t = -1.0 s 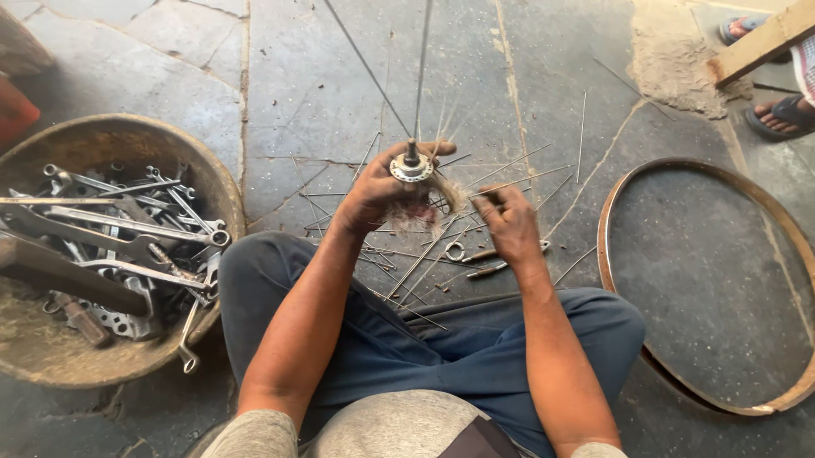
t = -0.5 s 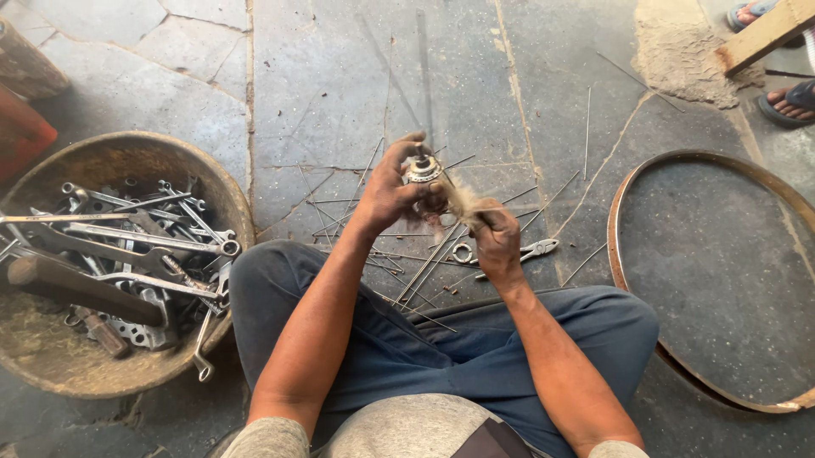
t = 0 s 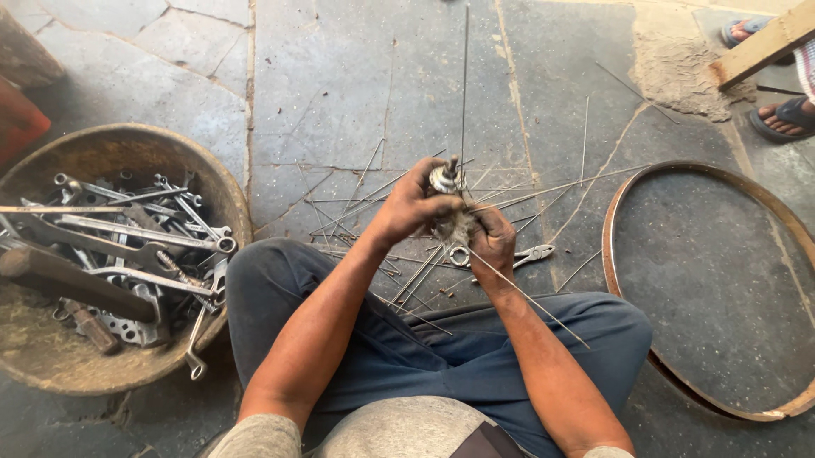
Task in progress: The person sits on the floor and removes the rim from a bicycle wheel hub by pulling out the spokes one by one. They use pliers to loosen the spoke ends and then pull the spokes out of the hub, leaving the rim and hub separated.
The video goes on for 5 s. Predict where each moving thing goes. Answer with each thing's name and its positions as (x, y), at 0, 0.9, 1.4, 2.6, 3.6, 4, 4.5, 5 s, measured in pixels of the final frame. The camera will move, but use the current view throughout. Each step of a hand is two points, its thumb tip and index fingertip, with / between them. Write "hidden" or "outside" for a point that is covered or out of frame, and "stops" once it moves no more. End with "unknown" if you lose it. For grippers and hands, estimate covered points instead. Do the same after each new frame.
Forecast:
bicycle wheel hub with bristly brush and spokes: (446, 188) (435, 179) (437, 176) (435, 176) (419, 164) (371, 143) (370, 147) (403, 161)
left hand: (457, 198)/(451, 170) (451, 180)/(433, 154) (457, 186)/(438, 154) (453, 197)/(441, 157) (437, 177)/(424, 138) (380, 153)/(373, 114) (375, 151)/(375, 117) (413, 177)/(409, 138)
right hand: (466, 216)/(463, 207) (466, 215)/(463, 210) (551, 182)/(548, 168) (449, 119)/(445, 114) (462, 151)/(464, 128) (500, 211)/(487, 201) (440, 209)/(441, 206) (455, 207)/(454, 190)

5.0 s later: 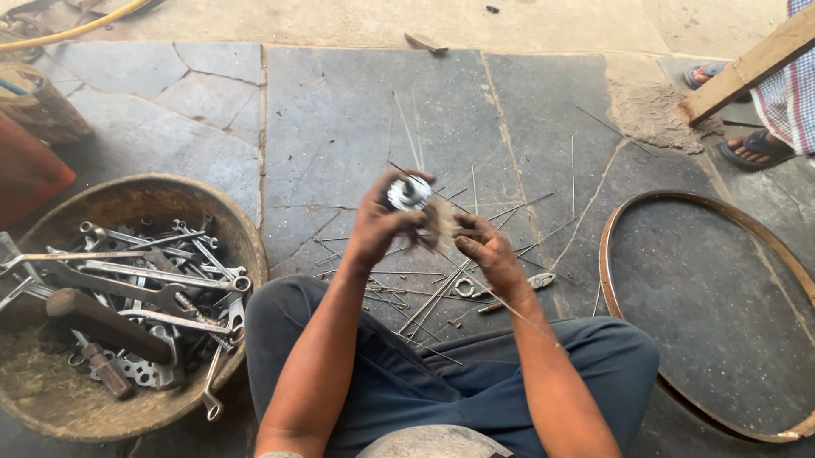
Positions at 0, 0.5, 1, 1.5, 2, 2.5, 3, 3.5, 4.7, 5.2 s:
bicycle wheel hub with bristly brush and spokes: (411, 201) (431, 210) (432, 211) (409, 195) (392, 188) (409, 197) (366, 181) (380, 185) (437, 221) (433, 208)
thin metal spoke: hidden hidden hidden hidden hidden hidden hidden hidden (504, 136) (484, 136)
left hand: (421, 215)/(416, 180) (441, 217)/(434, 190) (441, 213)/(437, 192) (417, 192)/(409, 175) (405, 188)/(393, 168) (417, 194)/(405, 172) (354, 185)/(369, 156) (364, 189)/(390, 161) (448, 231)/(451, 197) (445, 220)/(447, 180)
right hand: (459, 242)/(456, 226) (450, 229)/(453, 223) (445, 207)/(449, 208) (432, 241)/(435, 232) (418, 242)/(429, 244) (428, 253)/(436, 250) (465, 228)/(466, 229) (526, 227)/(499, 227) (457, 160)/(497, 121) (461, 159)/(475, 134)

